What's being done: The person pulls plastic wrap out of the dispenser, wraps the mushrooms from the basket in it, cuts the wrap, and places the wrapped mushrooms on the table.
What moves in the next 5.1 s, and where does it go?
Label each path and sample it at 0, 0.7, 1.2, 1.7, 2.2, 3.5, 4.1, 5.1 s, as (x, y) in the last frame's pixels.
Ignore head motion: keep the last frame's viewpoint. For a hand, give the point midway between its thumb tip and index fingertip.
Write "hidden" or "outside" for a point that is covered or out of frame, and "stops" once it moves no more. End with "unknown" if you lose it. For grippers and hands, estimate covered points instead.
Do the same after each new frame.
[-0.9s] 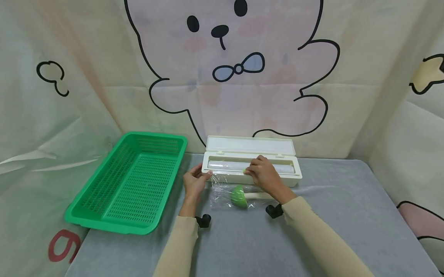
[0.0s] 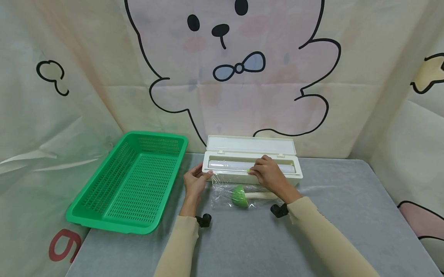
small green slide cutter: (250, 171) (251, 171) (252, 170) (253, 171) (253, 171) (258, 172) (270, 172) (278, 172)
right hand: (252, 173) (254, 173) (254, 173) (256, 174) (256, 174) (257, 173) (266, 174) (277, 173)

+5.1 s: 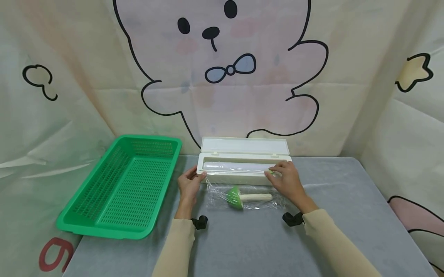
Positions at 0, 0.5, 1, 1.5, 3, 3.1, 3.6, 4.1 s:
green-capped mushroom with white stem: (243, 198) (243, 198) (243, 198) (243, 198) (247, 207) (247, 208) (249, 214) (246, 204)
clear plastic wrap sheet: (246, 194) (246, 194) (246, 194) (246, 194) (251, 206) stops
small green slide cutter: (271, 172) (281, 172) (290, 173) stops
left hand: (204, 169) (204, 170) (203, 170) (201, 168) (233, 201) (236, 202) (244, 203) (237, 190)
right hand: (271, 172) (283, 173) (294, 170) (292, 185) (275, 204) (273, 206) (272, 206) (268, 198)

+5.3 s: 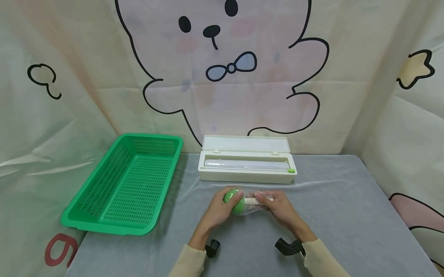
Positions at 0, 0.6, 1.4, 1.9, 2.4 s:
left hand: (246, 192) (237, 186) (238, 196) (241, 193) (241, 194)
right hand: (256, 197) (254, 198) (258, 203) (264, 200) (266, 200)

